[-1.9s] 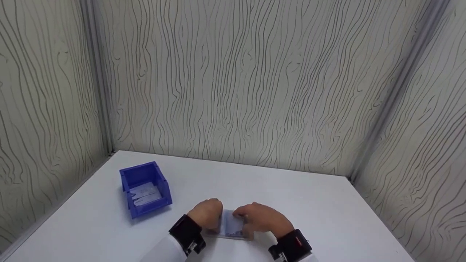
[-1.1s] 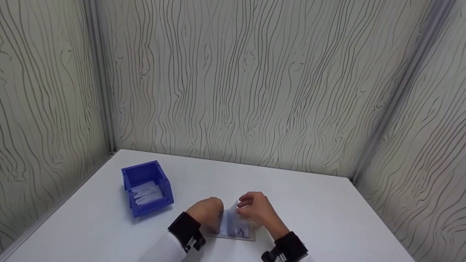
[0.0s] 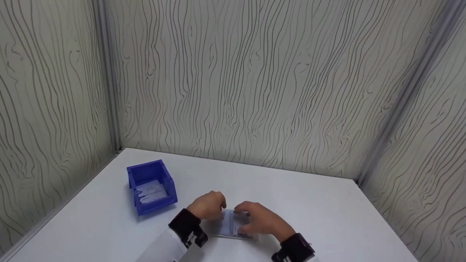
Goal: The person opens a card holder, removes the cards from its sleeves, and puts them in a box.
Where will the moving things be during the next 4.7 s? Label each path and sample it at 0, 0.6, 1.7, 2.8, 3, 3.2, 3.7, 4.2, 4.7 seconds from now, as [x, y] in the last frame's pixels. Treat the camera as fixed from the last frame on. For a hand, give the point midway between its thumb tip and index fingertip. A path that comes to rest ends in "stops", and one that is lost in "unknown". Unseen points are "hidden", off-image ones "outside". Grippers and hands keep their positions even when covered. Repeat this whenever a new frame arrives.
left hand: [228, 219] [231, 227] [236, 226] stops
right hand: [241, 230] [247, 234] [251, 237] [252, 234] [252, 236] [251, 235] [248, 232] stops

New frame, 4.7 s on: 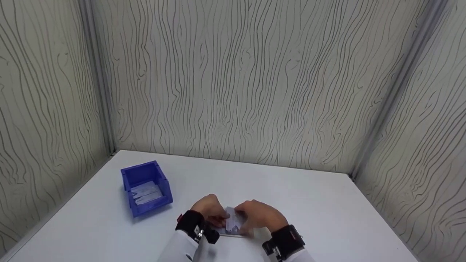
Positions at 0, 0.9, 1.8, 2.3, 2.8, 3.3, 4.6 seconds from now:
white printed card: [234, 221] [231, 220] [229, 220] [230, 220] [230, 220] [229, 220] [221, 216]
left hand: [234, 225] [231, 225] [229, 224] [231, 224] [232, 224] [232, 224] [224, 218]

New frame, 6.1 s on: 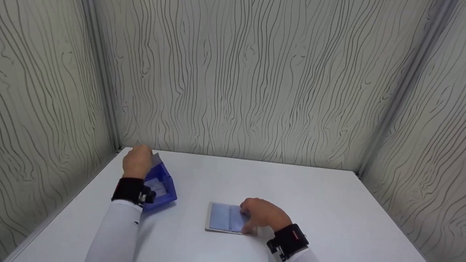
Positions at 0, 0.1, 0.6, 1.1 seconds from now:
white printed card: [155, 160] [155, 163] [159, 181] hidden
left hand: [155, 165] [154, 165] [161, 178] unknown

